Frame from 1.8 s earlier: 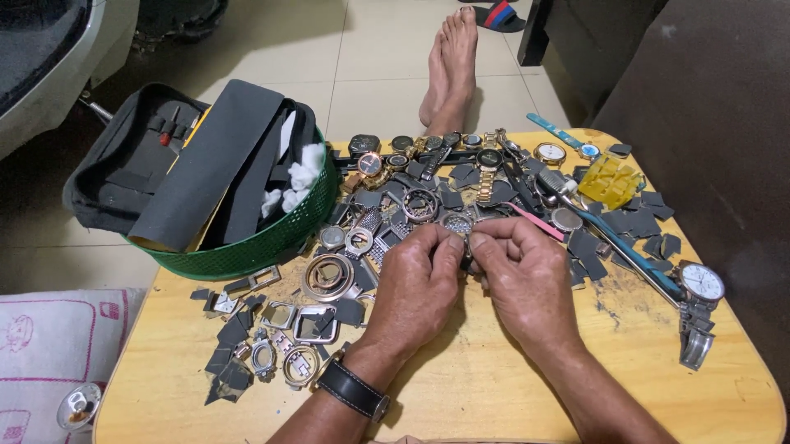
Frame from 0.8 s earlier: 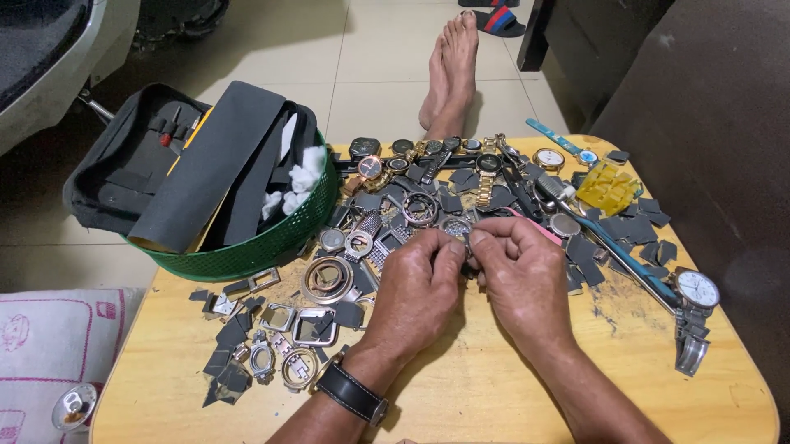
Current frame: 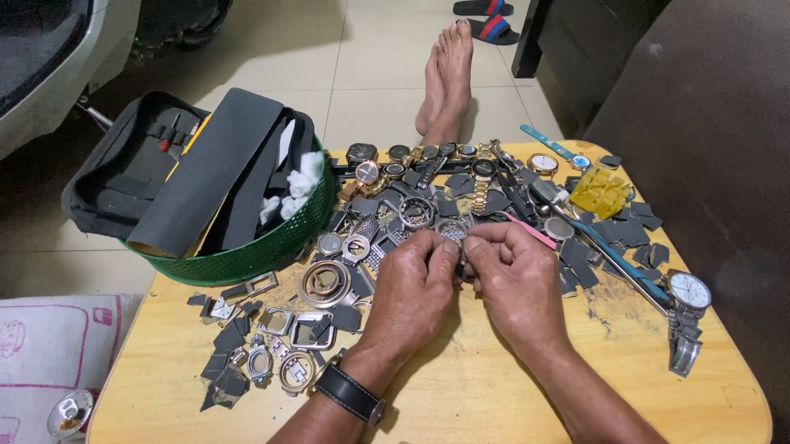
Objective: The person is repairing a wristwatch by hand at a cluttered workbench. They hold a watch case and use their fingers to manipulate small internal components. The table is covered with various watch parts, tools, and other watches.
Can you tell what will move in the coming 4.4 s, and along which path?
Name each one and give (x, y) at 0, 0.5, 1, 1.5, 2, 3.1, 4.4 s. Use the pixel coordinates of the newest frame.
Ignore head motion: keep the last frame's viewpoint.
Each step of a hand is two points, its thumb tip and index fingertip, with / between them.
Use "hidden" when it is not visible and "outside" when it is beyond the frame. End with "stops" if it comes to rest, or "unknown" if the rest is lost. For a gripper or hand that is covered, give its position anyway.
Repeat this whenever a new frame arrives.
right hand: (471, 246)/(468, 237) (474, 244)/(470, 235) (473, 246)/(468, 237) (471, 244)/(467, 234) (479, 236)/(479, 222) (475, 233)/(471, 225) (469, 239)/(462, 231)

